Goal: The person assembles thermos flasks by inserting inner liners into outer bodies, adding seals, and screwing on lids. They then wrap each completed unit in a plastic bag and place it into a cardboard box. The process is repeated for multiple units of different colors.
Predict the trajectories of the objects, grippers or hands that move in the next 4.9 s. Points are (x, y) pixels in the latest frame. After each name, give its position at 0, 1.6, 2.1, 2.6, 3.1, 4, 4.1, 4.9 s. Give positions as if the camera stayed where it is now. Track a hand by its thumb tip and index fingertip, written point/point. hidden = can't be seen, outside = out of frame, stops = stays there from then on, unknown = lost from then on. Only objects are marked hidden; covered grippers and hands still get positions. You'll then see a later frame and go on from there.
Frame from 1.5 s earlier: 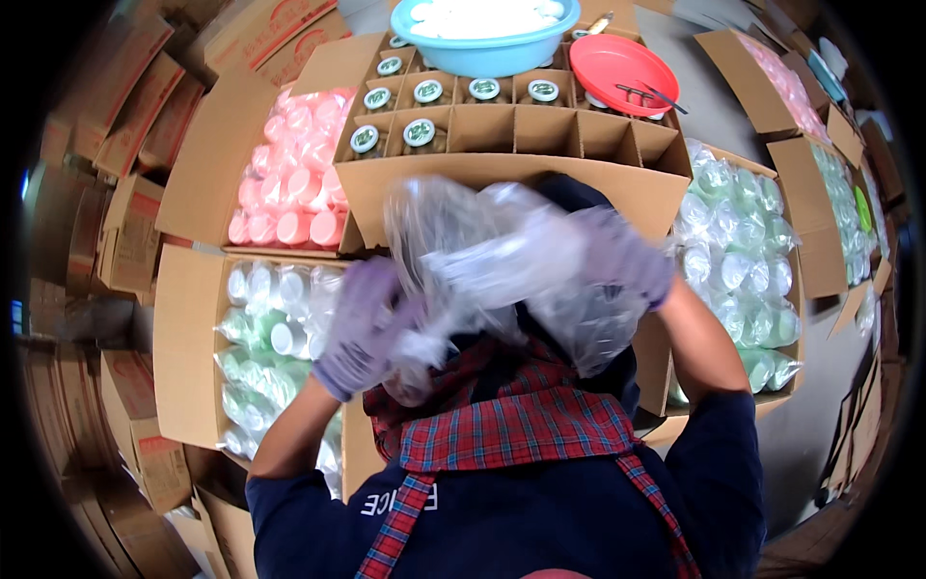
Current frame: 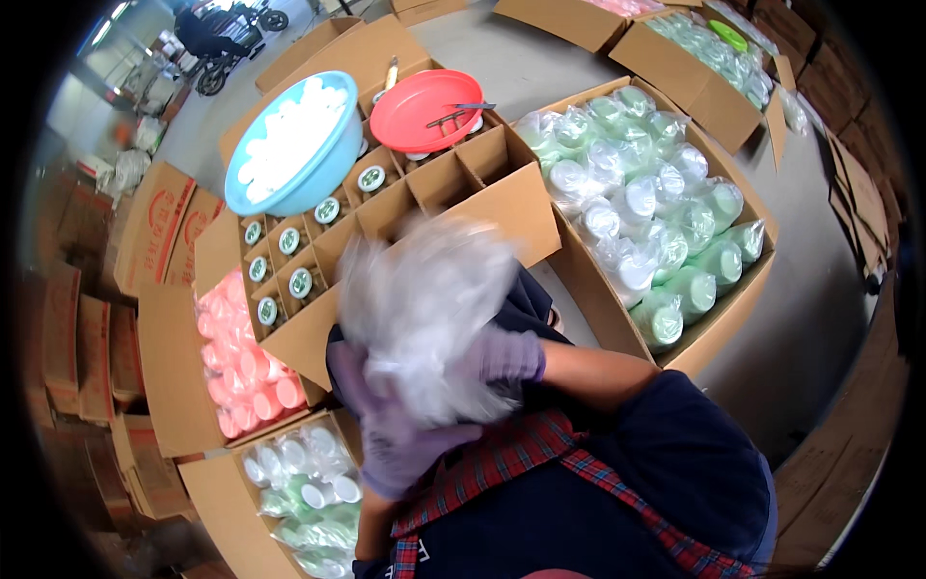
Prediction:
bunch of clear plastic bags: (430, 318) (551, 207) (541, 220) (580, 226) (540, 244) stops
pink thermos body: (305, 392) (305, 392) (305, 392) (305, 392) (305, 392) (347, 301) (390, 282) (411, 359)
pink cup lid: (289, 392) (289, 392) (289, 392) (289, 392) (289, 392) (332, 424) (392, 412) hidden
pink base cap with black center: hidden hidden hidden hidden hidden (293, 215) (311, 213) (347, 318)
left hand: (461, 403)/(403, 356) (484, 309)/(492, 287) (491, 322)/(501, 307) (413, 356)/(413, 338) (319, 418)/(292, 416) (331, 431)/(314, 412) (373, 420)/(359, 400) (321, 351)/(301, 319)
right hand: (432, 374)/(421, 356) (544, 223)/(545, 207) (515, 221)/(518, 208) (572, 265)/(573, 250) (600, 236)/(607, 219) (421, 248)/(407, 214) (422, 227)/(410, 203) (448, 272)/(431, 229)

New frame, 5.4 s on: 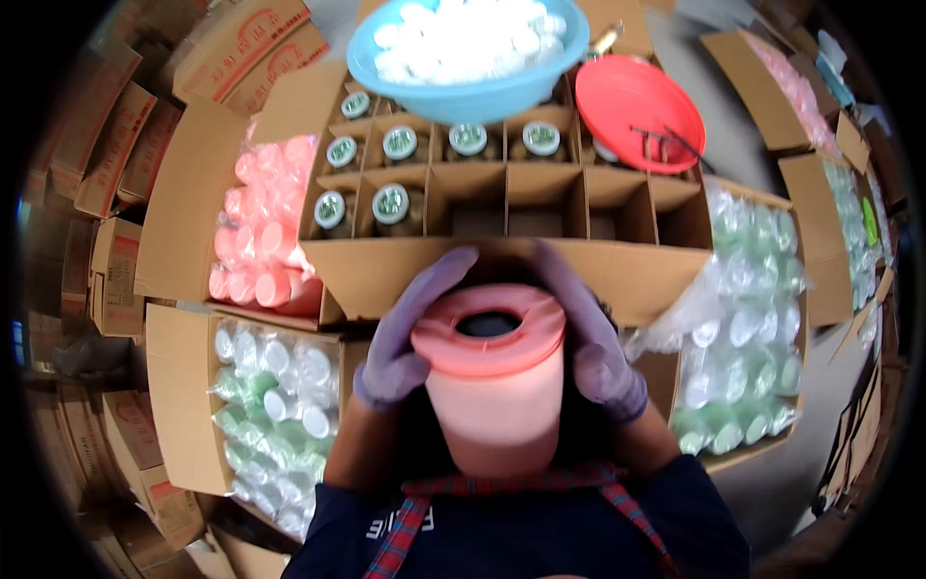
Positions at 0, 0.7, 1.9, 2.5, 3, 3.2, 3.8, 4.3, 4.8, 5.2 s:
pink thermos body: (495, 398) (493, 385) (493, 385) (493, 385) (509, 407) (570, 419) (609, 452) (608, 446) (619, 425) (620, 442)
pink cup lid: hidden hidden hidden (503, 508) (491, 489) (488, 482) (536, 499) (513, 492) (521, 444) (449, 484)
pink base cap with black center: (489, 327) (451, 209) (383, 192) stops
silver glass liner: (541, 142) (541, 142) (525, 140) (439, 152) (602, 240) (673, 347) hidden hidden hidden hidden
left hand: (415, 366)/(453, 266) (450, 237)/(441, 196) (416, 265)/(378, 212) (430, 182)/(315, 90) (489, 461)/(446, 338) (487, 494)/(463, 385) (512, 531)/(554, 463) (506, 507)/(503, 444) (446, 476)/(422, 416) (459, 538)/(432, 452)
right hand: (561, 335)/(537, 260) (471, 227)/(480, 182) (537, 148)/(543, 111) (582, 240)/(650, 124) (673, 220)/(646, 189) (706, 323)/(680, 263) (620, 441)/(626, 410) (618, 434)/(627, 403) (616, 434)/(628, 399) unknown

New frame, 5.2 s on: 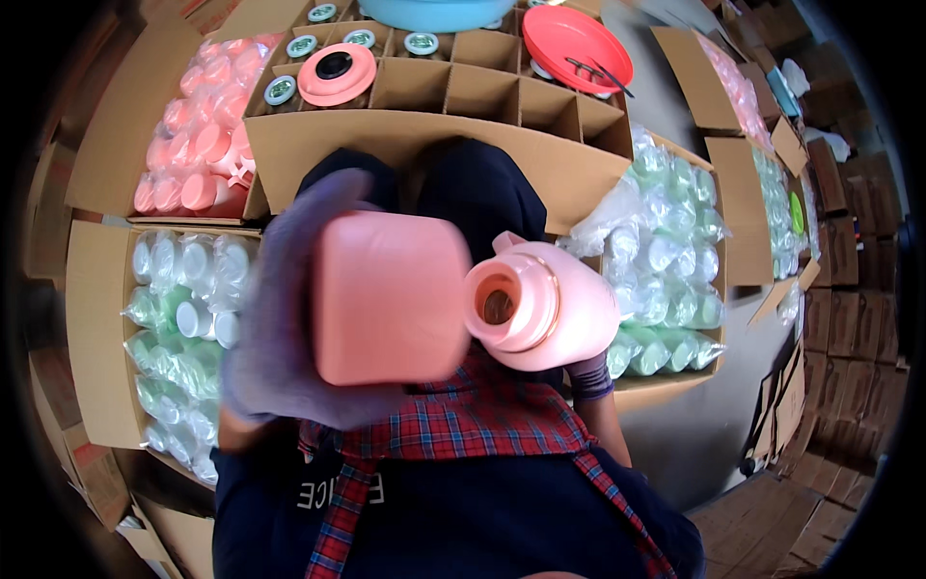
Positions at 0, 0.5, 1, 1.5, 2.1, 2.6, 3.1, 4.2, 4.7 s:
pink thermos body: (553, 323) (582, 294) (575, 314) (586, 327) (433, 235) (315, 202) (349, 177) (325, 230) (326, 232)
pink cup lid: (391, 298) (409, 303) (422, 306) stops
silver glass liner: hidden hidden (553, 328) (575, 344) (551, 194) (526, 98) (462, 103) (477, 100) (477, 100)
small dark knife: (612, 78) (612, 78) (612, 78) (612, 78) (612, 78) (612, 78) (612, 78) (496, 243) (448, 265)
left hand: (403, 379)/(388, 207) (556, 380)/(578, 230) (556, 372)/(590, 262) (576, 395)/(623, 281) (369, 343)/(279, 162) (235, 237)/(187, 185) (279, 209)/(228, 133) (388, 266)/(401, 197) (423, 276)/(432, 221)

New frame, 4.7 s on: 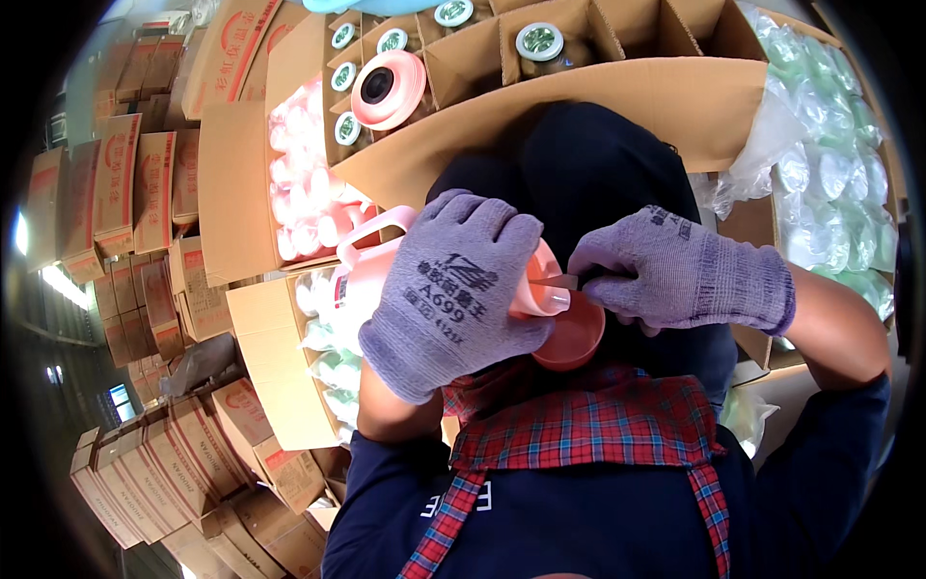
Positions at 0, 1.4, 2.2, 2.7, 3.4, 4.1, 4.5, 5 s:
pink thermos body: (420, 289) (431, 276) (446, 272) (436, 394) (433, 387) (423, 340) (419, 338) (421, 326)
small dark knife: (570, 282) (572, 254) hidden hidden (509, 390) (565, 385) (579, 349) (529, 327)
left hand: (539, 307)/(530, 245) (551, 301)/(552, 238) (500, 311)/(517, 222) (455, 426)/(534, 343) (480, 427)/(468, 372) (527, 374)/(512, 348) (529, 365)/(523, 335) (522, 351)/(511, 303)
right hand: (598, 289)/(583, 286) (601, 263)/(613, 261) (578, 253)/(556, 220) (552, 414)/(545, 368) (590, 414)/(556, 394) (585, 392)/(592, 405) (599, 356)/(605, 361) (583, 365)/(567, 335)

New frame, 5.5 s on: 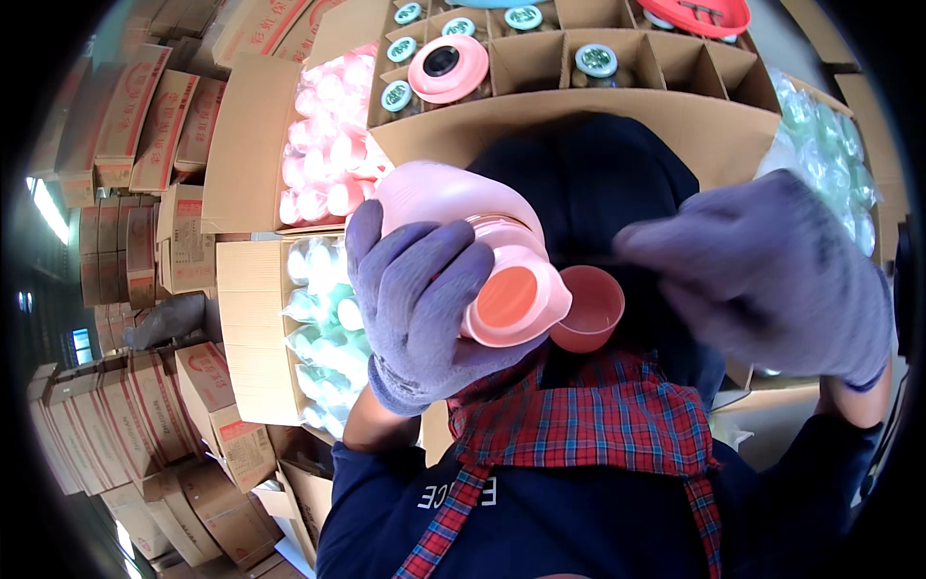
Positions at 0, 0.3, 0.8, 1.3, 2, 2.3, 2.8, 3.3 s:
pink thermos body: (466, 239) (469, 204) (434, 217) (393, 242) (393, 301) (393, 272) (454, 221) (627, 198)
pink cup lid: (584, 308) (584, 308) (584, 308) (585, 322) (555, 335) (573, 335) (581, 318) (581, 318)
left hand: (536, 312)/(488, 258) (522, 316)/(451, 267) (324, 269)/(293, 230) (296, 267)/(308, 253) (329, 330)/(336, 317) (325, 303)/(336, 288) (385, 268)/(382, 247) (499, 231)/(485, 191)
right hand: (687, 267)/(643, 233) (743, 82)/(729, 48) outside (599, 346)/(588, 266) (578, 348)/(555, 276) (588, 345)/(564, 271) (541, 187)/(526, 87) (666, 131)/(658, 107)

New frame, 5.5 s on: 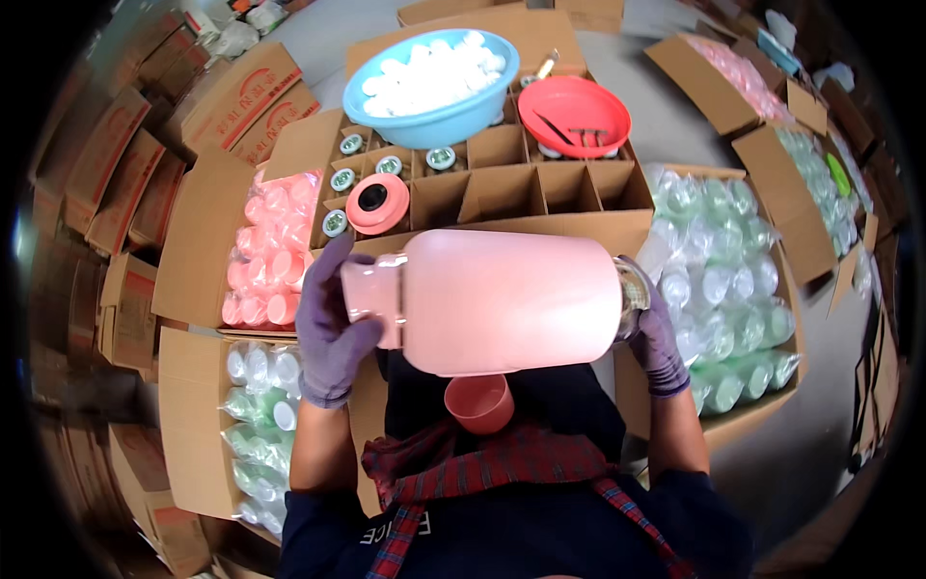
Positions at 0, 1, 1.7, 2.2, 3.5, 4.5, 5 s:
pink thermos body: (503, 301) (612, 289) (638, 281) (597, 285) (626, 301) (552, 314) (525, 280)
pink cup lid: (479, 402) (479, 402) (479, 402) (479, 402) (505, 405) (432, 362) (449, 373)
silver glass liner: (625, 298) (589, 284) (636, 266) (593, 278) hidden hidden hidden
left hand: (385, 322)/(347, 234) (578, 368)/(519, 214) (422, 206)/(408, 165) (453, 94)/(429, 79) (499, 435)/(477, 366) (445, 380)/(418, 319) (469, 404)/(449, 365)
right hand: (647, 317)/(618, 263) (676, 303)/(613, 273) (687, 300)/(655, 280) (652, 300)/(622, 277) (682, 319)/(656, 298) (645, 300)/(629, 285) (603, 234)/(591, 226)

